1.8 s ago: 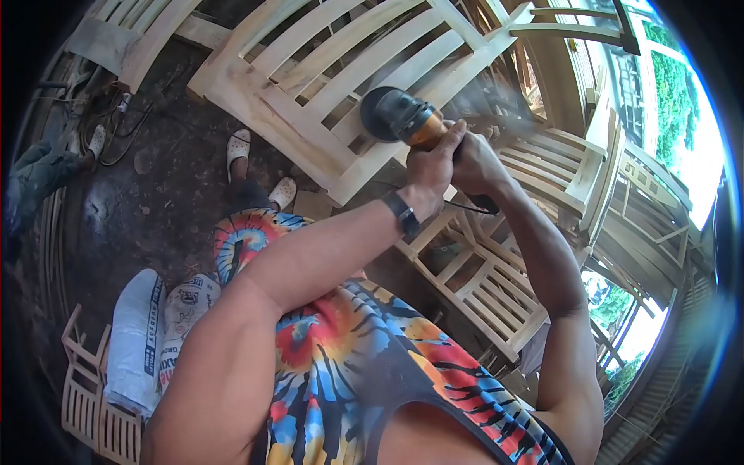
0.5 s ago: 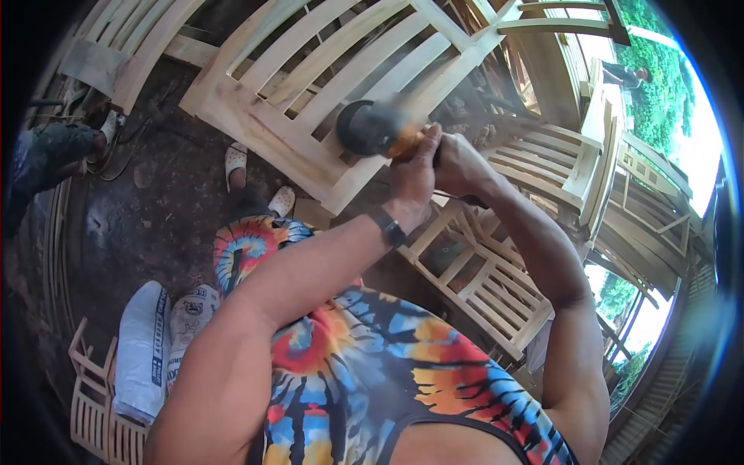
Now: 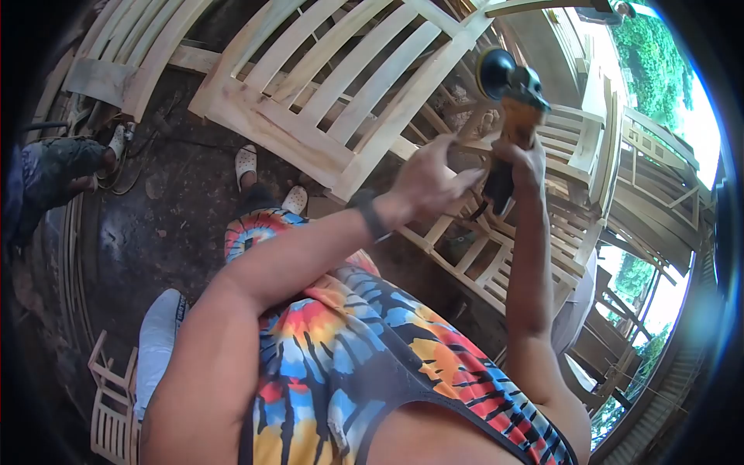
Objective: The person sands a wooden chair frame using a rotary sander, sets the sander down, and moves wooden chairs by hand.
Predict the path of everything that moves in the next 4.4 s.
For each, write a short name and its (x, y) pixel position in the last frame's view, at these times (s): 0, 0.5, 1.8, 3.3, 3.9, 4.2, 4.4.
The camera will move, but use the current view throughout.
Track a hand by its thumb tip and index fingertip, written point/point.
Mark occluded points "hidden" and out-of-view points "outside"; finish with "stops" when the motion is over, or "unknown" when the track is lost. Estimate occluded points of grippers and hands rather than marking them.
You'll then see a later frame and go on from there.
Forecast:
orange and black rotary sander: (520, 116) (477, 246) (470, 173) (181, 67) (129, 13) outside outside
left hand: (477, 172)/(453, 136) (382, 132)/(365, 86) (400, 281)/(431, 258) (190, 149)/(196, 146) (125, 47)/(116, 52) (136, 25)/(127, 32) (147, 26)/(138, 29)
right hand: (501, 144)/(503, 130) (459, 262)/(457, 255) (451, 192)/(442, 186) (271, 169)/(278, 138) (267, 88)/(282, 82) (261, 87)/(282, 87) (268, 69)/(288, 69)

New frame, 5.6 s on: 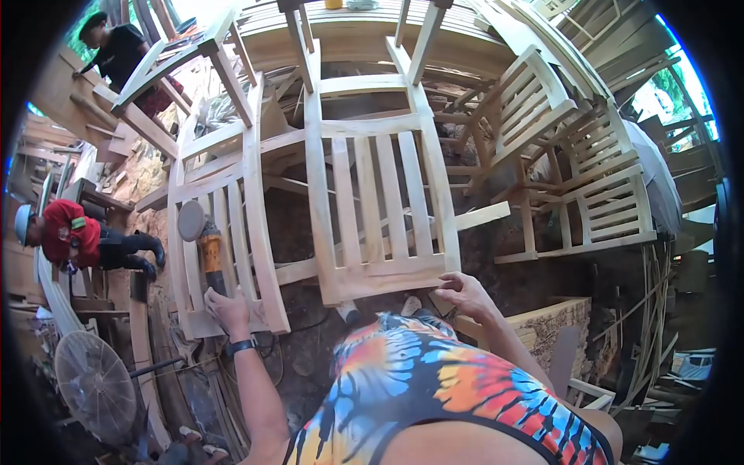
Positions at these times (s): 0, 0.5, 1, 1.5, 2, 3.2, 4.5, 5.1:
left hand: (236, 288)/(208, 288) (288, 338)/(259, 339) (285, 442)/(270, 453) (223, 383)/(211, 389) (351, 269)/(313, 257) (341, 266)/(320, 265) stops
right hand: (439, 293)/(444, 278) (477, 269)/(475, 257) (440, 234)/(440, 204) (437, 245)/(443, 211) (410, 109)/(409, 76) outside outside outside

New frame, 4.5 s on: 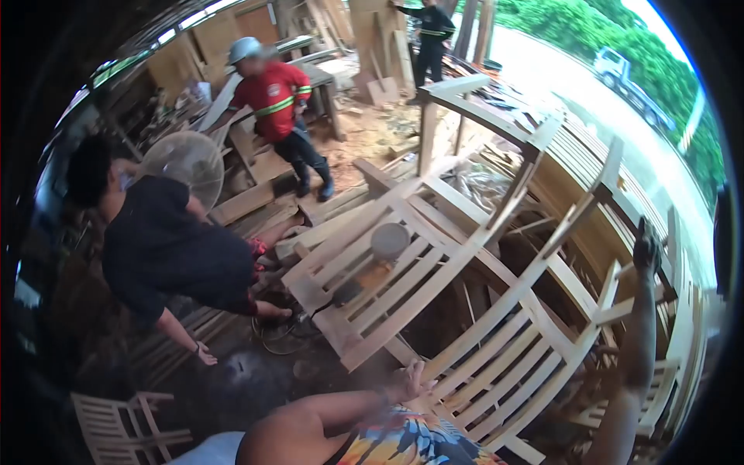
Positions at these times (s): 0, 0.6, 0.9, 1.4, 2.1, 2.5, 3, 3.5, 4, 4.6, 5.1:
wooden slat-back chair frame: (546, 325) (545, 325) (546, 325) (546, 326) (548, 327) (548, 329) (550, 330) (552, 331) (546, 366) outside outside
left hand: (434, 382)/(421, 364) (435, 382)/(422, 362) (435, 381)/(424, 362) (435, 381)/(422, 365) (435, 381)/(423, 363) (436, 381)/(425, 365) (434, 381)/(423, 363) (409, 386)/(403, 392) (391, 381)/(388, 389) (392, 446)/(388, 449) (426, 464)/(416, 461)
right hand: (641, 225)/(646, 219) (640, 219)/(646, 218) (640, 216)/(646, 215) (640, 216)/(646, 215) (642, 220)/(647, 221) (640, 215)/(647, 219) (635, 218)/(641, 218) (642, 222)/(644, 232) (662, 281)/(661, 294) unknown

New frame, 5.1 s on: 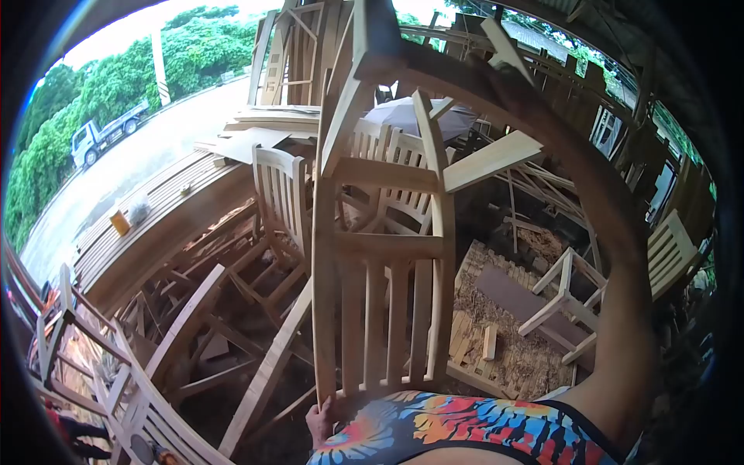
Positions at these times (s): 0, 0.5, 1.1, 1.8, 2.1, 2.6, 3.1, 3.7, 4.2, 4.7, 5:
wooden slat-back chair frame: (387, 246) (459, 187) (467, 204) (423, 217) (397, 200) (372, 215) (367, 222) (362, 215) (355, 213) stops
left hand: (328, 396)/(332, 404) (369, 319)/(359, 319) (451, 252)/(452, 260) (414, 246)/(420, 263) (394, 219)/(402, 231) (373, 238)/(379, 246) (367, 233)/(369, 238) (363, 236)/(364, 239) (342, 280)/(341, 282) unknown
right hand: (470, 57)/(475, 89) (639, 61)/(643, 67) (482, 98)/(499, 107) (407, 131)/(420, 137) (374, 138)/(388, 142) (350, 157)/(363, 162) (344, 172)/(356, 174) (348, 173)/(348, 168) (388, 224)/(389, 221) unknown

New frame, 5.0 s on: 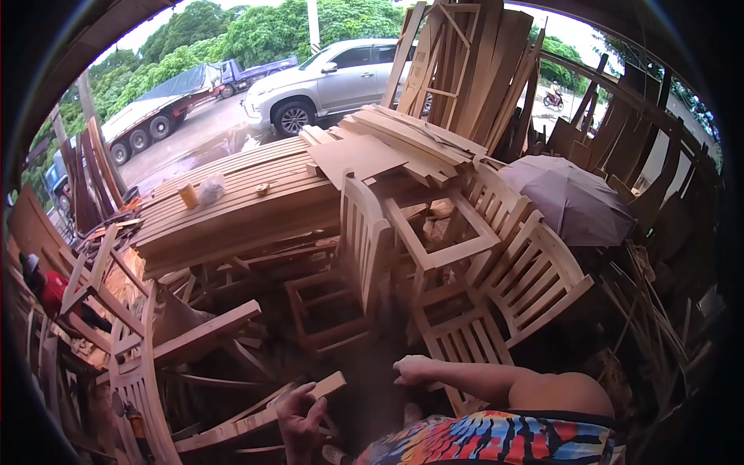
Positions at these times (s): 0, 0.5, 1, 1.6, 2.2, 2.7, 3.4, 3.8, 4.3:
wooden slat-back chair frame: (128, 372) (128, 372) (128, 372) (128, 372) (128, 372) (131, 376) (140, 376) (146, 389) (157, 393)
right hand: (397, 385)/(399, 372) (384, 438)/(394, 427) (378, 431)/(388, 423) (411, 416)/(414, 422) (294, 416)/(307, 410) (95, 321)/(85, 301) (94, 296)/(92, 279) (93, 301)/(92, 289) (93, 304)/(92, 294)

